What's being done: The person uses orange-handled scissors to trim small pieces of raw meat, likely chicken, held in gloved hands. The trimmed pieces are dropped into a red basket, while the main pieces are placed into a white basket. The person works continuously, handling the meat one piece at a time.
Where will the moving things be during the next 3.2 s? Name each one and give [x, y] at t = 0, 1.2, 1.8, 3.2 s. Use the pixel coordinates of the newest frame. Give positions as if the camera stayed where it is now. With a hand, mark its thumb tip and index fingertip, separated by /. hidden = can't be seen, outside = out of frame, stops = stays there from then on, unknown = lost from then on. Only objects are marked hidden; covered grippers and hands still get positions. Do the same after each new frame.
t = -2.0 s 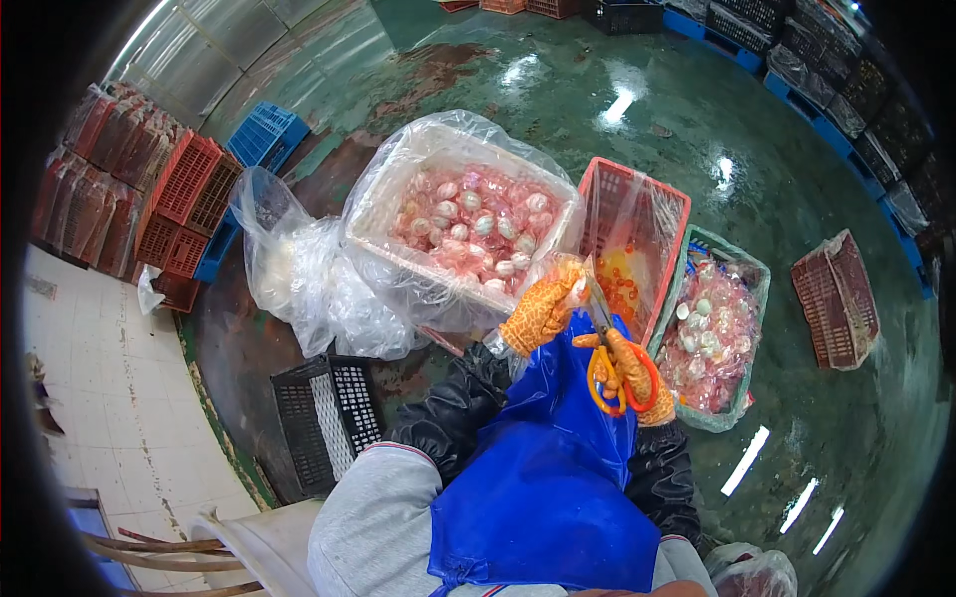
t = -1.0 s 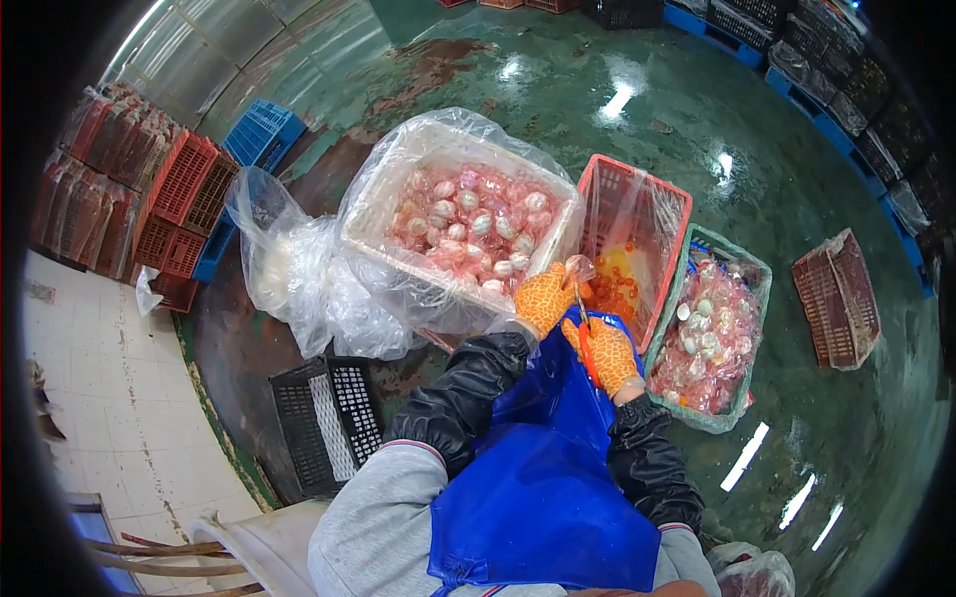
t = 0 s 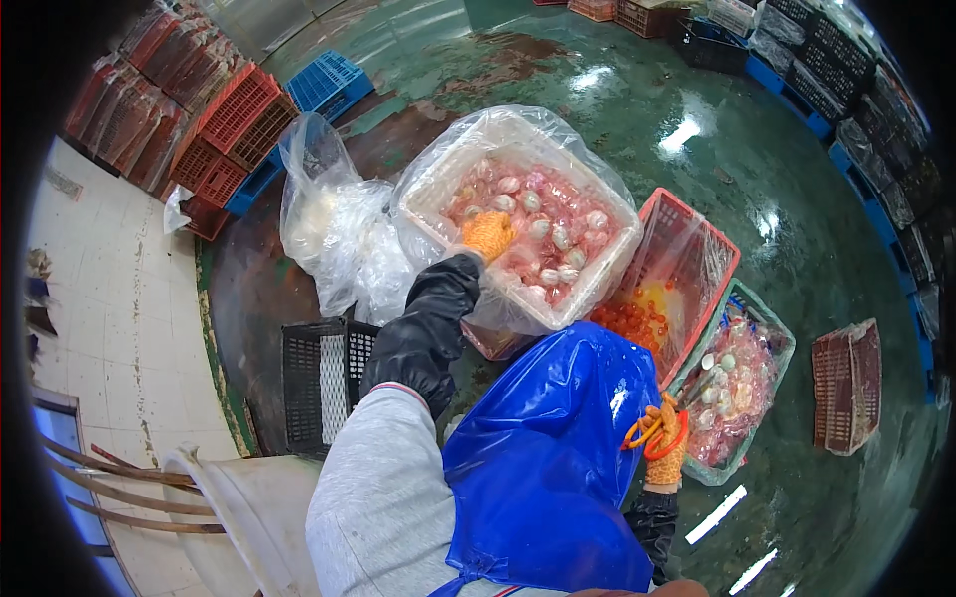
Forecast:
orange-handled scissors: [666, 419] [650, 373] [679, 424] [635, 395]
plastic-wrapped egg: hidden [635, 345] [677, 409] [641, 329]
left hand: [515, 233]/[507, 226] [612, 346]/[624, 339] [692, 405]/[682, 384] [633, 325]/[639, 343]
right hand: [669, 409]/[667, 397] [652, 360]/[664, 340] [687, 412]/[677, 414] [615, 389]/[633, 369]

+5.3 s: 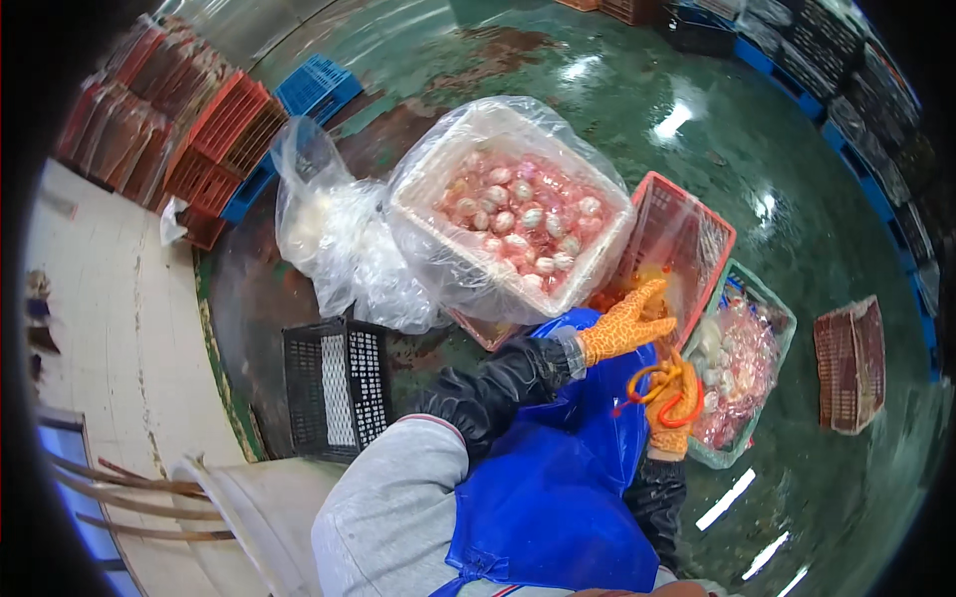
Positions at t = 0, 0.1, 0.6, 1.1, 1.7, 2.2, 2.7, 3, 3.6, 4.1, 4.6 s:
orange-handled scissors: [674, 376] [681, 395] [674, 413] [671, 424] [651, 358] [643, 348] [669, 364] [666, 352] [621, 369] [631, 363] [619, 347]
plastic-wrapped egg: hidden hidden hidden hidden [584, 293] [612, 348] [645, 336] [638, 317] [630, 298] [620, 300] [606, 283]
left hand: [656, 318]/[656, 289] [627, 305]/[619, 263] [519, 270]/[519, 257] [518, 240]/[514, 236] [570, 263]/[582, 270] [638, 312]/[638, 315] [648, 353]/[649, 336] [625, 309]/[631, 316] [618, 295]/[620, 298] [617, 293]/[626, 290] [617, 288]/[603, 283]
right hand: [683, 367]/[670, 355] [672, 391]/[674, 374] [667, 409]/[670, 392] [664, 417]/[664, 400] [642, 357]/[669, 330] [632, 348]/[630, 340] [654, 353]/[663, 340] [652, 346]/[655, 332] [603, 362]/[616, 342] [636, 359]/[609, 357] [632, 326]/[602, 338]

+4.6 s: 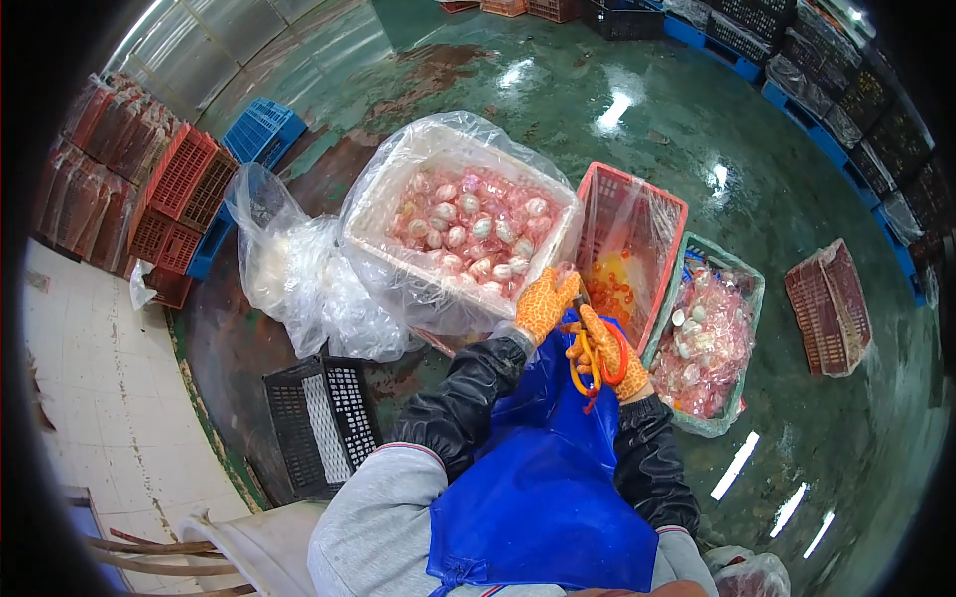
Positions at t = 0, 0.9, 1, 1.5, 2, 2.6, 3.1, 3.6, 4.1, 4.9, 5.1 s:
orange-handled scissors: [589, 337] [671, 389] [667, 382] [594, 332] [632, 350] [615, 369] [590, 372] [598, 370] [603, 362] [630, 351] [661, 370]
plastic-wrapped egg: hidden hidden hidden [561, 280] [606, 329] [566, 302] [577, 305] [580, 310] [581, 301] [616, 285] hidden
left hand: [577, 280]/[564, 278] [510, 219]/[499, 219] [492, 223]/[489, 221] [524, 261]/[544, 257] [584, 302]/[606, 314] [550, 285]/[562, 314] [565, 291]/[573, 297] [568, 287]/[574, 309] [570, 279]/[574, 291] [591, 287]/[584, 282] [558, 262]/[536, 252]
right hand: [597, 315]/[571, 332] [669, 380]/[663, 370] [664, 372]/[660, 362] [590, 328]/[610, 297] [611, 340]/[630, 317] [601, 362]/[612, 332] [570, 370]/[585, 347] [579, 373]/[583, 359] [620, 345]/[573, 356] [641, 328]/[609, 333] [669, 364]/[660, 351]

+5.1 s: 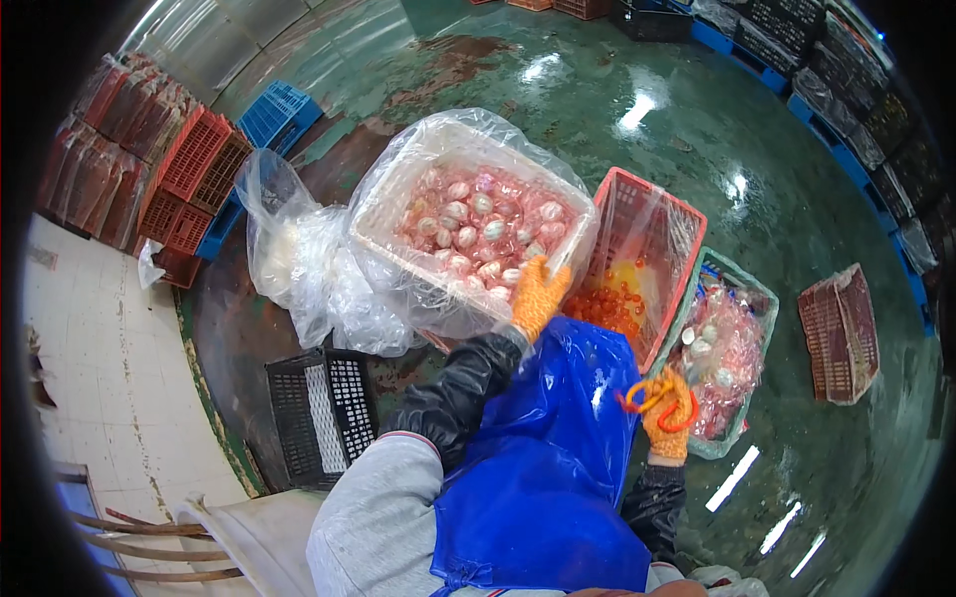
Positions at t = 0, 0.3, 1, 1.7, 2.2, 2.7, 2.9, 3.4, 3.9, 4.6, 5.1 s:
orange-handled scissors: [666, 391] [666, 419] [631, 385] [686, 467] [682, 434] [660, 413] [629, 369] [653, 354] [637, 369] [613, 379] [617, 376]
plastic-wrapped egg: hidden hidden hidden hidden hidden [536, 264] [577, 284] [623, 333] [589, 306] [600, 318] [590, 311]
left hand: [570, 272]/[548, 259] [534, 236]/[525, 229] [539, 271]/[546, 286] [654, 341]/[650, 310] [534, 235]/[536, 223] [516, 247]/[540, 246] [566, 278]/[578, 265] [597, 325]/[619, 320] [583, 312]/[594, 343] [596, 314]/[601, 331] [587, 295]/[598, 312]
right hand: [674, 385]/[667, 370] [659, 410]/[660, 395] [652, 373]/[631, 355] [699, 466]/[692, 448] [693, 437]/[678, 422] [670, 407]/[655, 396] [621, 364]/[648, 341] [635, 347]/[639, 336] [619, 358]/[633, 338] [592, 380]/[600, 361] [639, 356]/[586, 367]

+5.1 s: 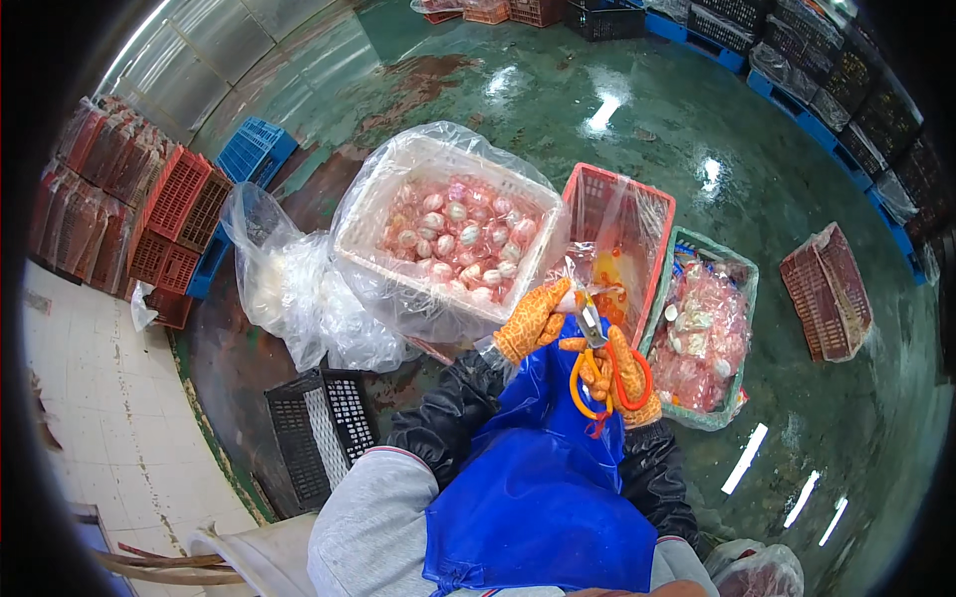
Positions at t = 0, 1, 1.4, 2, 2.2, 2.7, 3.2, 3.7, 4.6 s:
orange-handled scissors: [600, 352] [662, 381] [664, 402] [610, 362] [598, 325] [634, 324] [617, 330] [583, 361] [595, 357]
plastic-wrapped egg: hidden hidden hidden [495, 247] [535, 272] [599, 321] [587, 315] [555, 283] [563, 297]
left hand: [561, 280]/[574, 295] [526, 277]/[502, 254] [480, 248]/[478, 229] [475, 240]/[499, 238] [513, 267]/[541, 263] [574, 310]/[600, 313] [587, 326]/[590, 344] [556, 285]/[552, 280] [560, 286]/[567, 298]
right hand: [618, 329]/[570, 348] [661, 375]/[653, 364] [663, 393]/[659, 384] [607, 350]/[618, 324] [583, 326]/[609, 290] [612, 323]/[625, 301] [599, 327]/[610, 299] [563, 368]/[575, 346] [608, 340]/[569, 352]

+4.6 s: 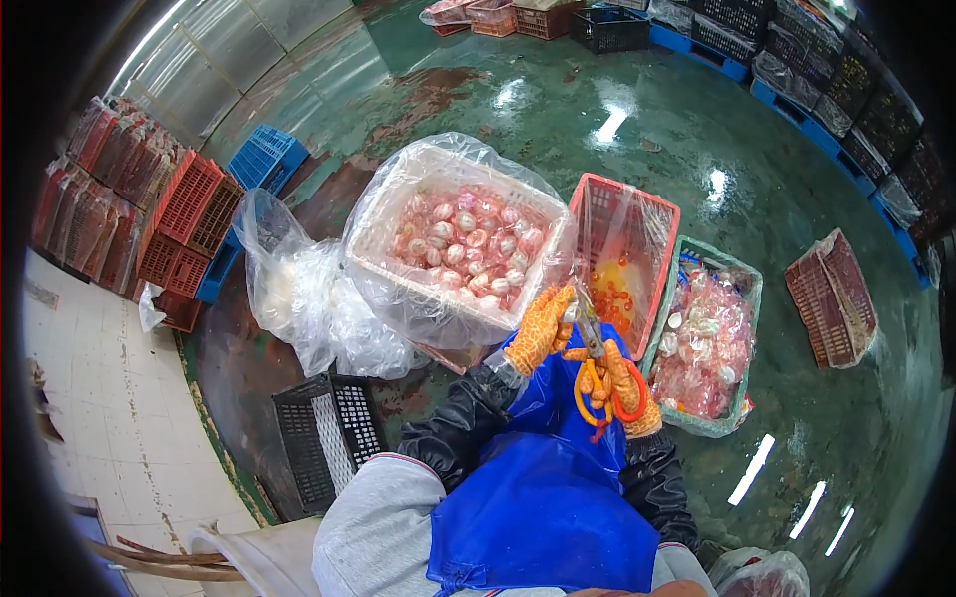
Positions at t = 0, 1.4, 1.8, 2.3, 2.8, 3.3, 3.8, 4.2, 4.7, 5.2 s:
orange-handled scissors: [600, 361] [686, 363] [679, 330] [662, 374] [665, 370] [691, 367] [701, 382] [747, 402] [720, 467] [713, 456]
left hand: [566, 292]/[572, 304] [472, 309]/[466, 296] [464, 309]/[459, 299] [462, 310]/[458, 300] [454, 308]/[451, 299] [456, 299]/[453, 290] [367, 251]/[339, 231] [357, 247]/[337, 233] [376, 218]/[371, 211] [392, 228]/[387, 216]
right hand: [613, 345]/[575, 357] [688, 362]/[707, 356] [678, 327]/[702, 324] [661, 372]/[683, 360] [664, 371]/[680, 358] [690, 367]/[713, 353] [698, 377]/[700, 377] [721, 396]/[729, 393] [722, 450]/[729, 443] [709, 451]/[716, 436]

